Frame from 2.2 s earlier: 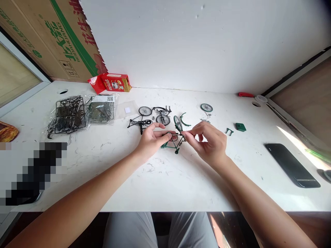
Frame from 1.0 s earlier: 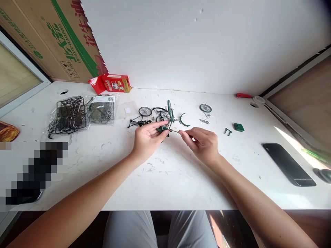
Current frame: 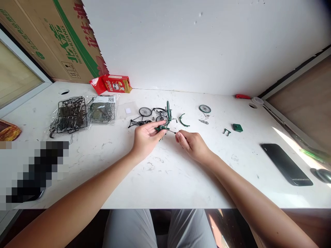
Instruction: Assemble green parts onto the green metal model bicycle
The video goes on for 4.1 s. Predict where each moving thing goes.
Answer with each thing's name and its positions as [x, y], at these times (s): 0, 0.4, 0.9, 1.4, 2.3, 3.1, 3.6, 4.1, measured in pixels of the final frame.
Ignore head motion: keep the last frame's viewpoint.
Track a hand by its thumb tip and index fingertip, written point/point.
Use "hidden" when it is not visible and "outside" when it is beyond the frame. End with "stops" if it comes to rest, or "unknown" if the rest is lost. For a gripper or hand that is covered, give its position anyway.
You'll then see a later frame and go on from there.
small thin screwdriver: [176, 133] [176, 132] [176, 134] [175, 133] [177, 134] [257, 124] [317, 157] outside
right hand: [178, 134]/[180, 144] [177, 133]/[181, 141] [177, 133]/[176, 147] [177, 134]/[175, 142] [179, 132]/[176, 145] [236, 137]/[247, 132] [275, 163]/[295, 161] [307, 161]/[325, 173]

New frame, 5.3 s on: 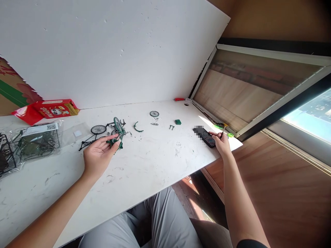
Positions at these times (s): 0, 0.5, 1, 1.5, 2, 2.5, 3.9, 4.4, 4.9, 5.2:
small thin screwdriver: [222, 132] [215, 131] [216, 131] [215, 130] [215, 130] [218, 131] [215, 128] [210, 126] [147, 112] [125, 125]
left hand: [120, 142]/[116, 136] [120, 143]/[116, 136] [119, 143]/[117, 136] [118, 142]/[116, 135] [117, 142]/[116, 135] [118, 143]/[116, 136] [118, 142]/[116, 135] [118, 143]/[116, 135] [112, 137]/[114, 134] [108, 135]/[111, 132]
right hand: [210, 134]/[219, 137] [200, 138]/[213, 135] [201, 137]/[214, 135] [201, 136]/[211, 135] [203, 133]/[212, 134] [208, 135]/[216, 135] [201, 137]/[211, 133] [197, 134]/[207, 130] [149, 115]/[148, 120] [111, 143]/[117, 139]

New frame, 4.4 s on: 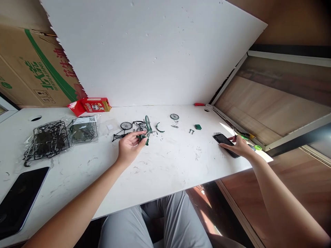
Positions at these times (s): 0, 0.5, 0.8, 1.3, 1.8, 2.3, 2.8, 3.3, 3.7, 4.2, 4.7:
small thin screwdriver: [235, 135] [172, 115] [154, 124] [155, 125] [155, 125] [156, 125] [155, 125] [157, 123] [158, 123] [158, 128] [153, 131]
left hand: [148, 139]/[145, 132] [143, 133]/[142, 131] [139, 131]/[140, 129] [138, 131]/[141, 130] [138, 130]/[141, 129] [138, 130]/[141, 130] [138, 130]/[141, 130] [142, 132]/[143, 130] [141, 132]/[142, 129] [138, 130]/[139, 128] [139, 131]/[139, 128]
right hand: [219, 142]/[231, 140] [174, 118]/[172, 122] [141, 139]/[147, 136] [144, 137]/[151, 136] [145, 136]/[149, 138] [145, 137]/[147, 137] [145, 137]/[148, 139] [148, 136]/[152, 138] [148, 136]/[153, 137] [156, 128]/[152, 127] [151, 131]/[150, 133]

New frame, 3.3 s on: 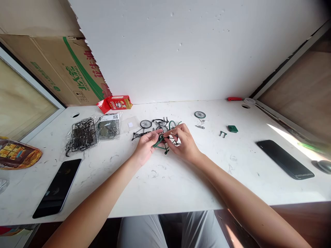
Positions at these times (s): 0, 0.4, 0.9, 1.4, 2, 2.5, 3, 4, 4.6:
green metal model bicycle: [164, 140] [164, 139] [163, 137] [164, 138] [163, 137] [157, 133] stops
small thin screwdriver: [178, 125] [180, 124] [180, 130] [174, 134] [173, 136] [170, 138] stops
left hand: [161, 134]/[162, 130] [160, 133]/[162, 130] [157, 131]/[158, 128] [158, 132]/[158, 129] [162, 136]/[157, 129] [158, 134]/[153, 128] [157, 135]/[158, 132] stops
right hand: [167, 139]/[172, 141] [168, 139]/[174, 141] [177, 131]/[173, 129] [172, 134]/[171, 136] [171, 135]/[170, 136] [167, 139]/[164, 136] stops

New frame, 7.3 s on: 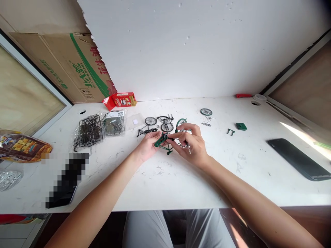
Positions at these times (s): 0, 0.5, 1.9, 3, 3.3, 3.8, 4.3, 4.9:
green metal model bicycle: [169, 139] [169, 139] [170, 138] [170, 139] [169, 139] [167, 140] [165, 140] [162, 134]
small thin screwdriver: [185, 134] [186, 134] [189, 146] [189, 145] [189, 145] [190, 145] [192, 121] [176, 136]
left hand: [164, 131]/[165, 136] [163, 131]/[165, 134] [162, 131]/[162, 133] [163, 132]/[163, 134] [163, 132]/[163, 135] [161, 131]/[162, 133] [163, 135]/[164, 132] [162, 130]/[160, 130]
right hand: [172, 140]/[182, 148] [172, 138]/[183, 146] [175, 137]/[187, 143] [174, 137]/[187, 144] [175, 137]/[187, 144] [175, 137]/[188, 143] [190, 126]/[186, 136] [175, 134]/[175, 137]

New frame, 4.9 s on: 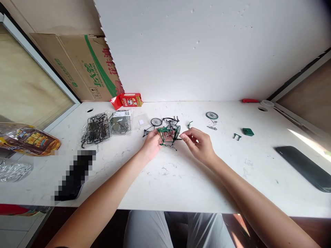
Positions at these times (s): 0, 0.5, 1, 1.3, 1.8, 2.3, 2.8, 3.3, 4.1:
green metal model bicycle: [169, 136] [168, 134] [172, 140] [172, 142] [172, 143] [173, 142] [175, 144] [176, 145] [178, 148]
small thin screwdriver: [183, 138] [181, 140] [183, 131] [183, 132] [189, 130] [186, 133] [186, 134] [185, 135] [184, 139]
left hand: [169, 132]/[166, 131] [167, 131]/[164, 129] [171, 138]/[167, 130] [174, 141]/[172, 133] [171, 130]/[174, 135] [172, 138]/[170, 136] [174, 140]/[175, 139] [174, 141]/[176, 139] [179, 144]/[182, 142]
right hand: [182, 136]/[182, 139] [185, 138]/[182, 140] [186, 131]/[182, 133] [183, 133]/[178, 134] [186, 131]/[188, 132] [182, 134]/[181, 133] [183, 135]/[181, 136] [182, 136]/[180, 138] [180, 141]/[178, 143]

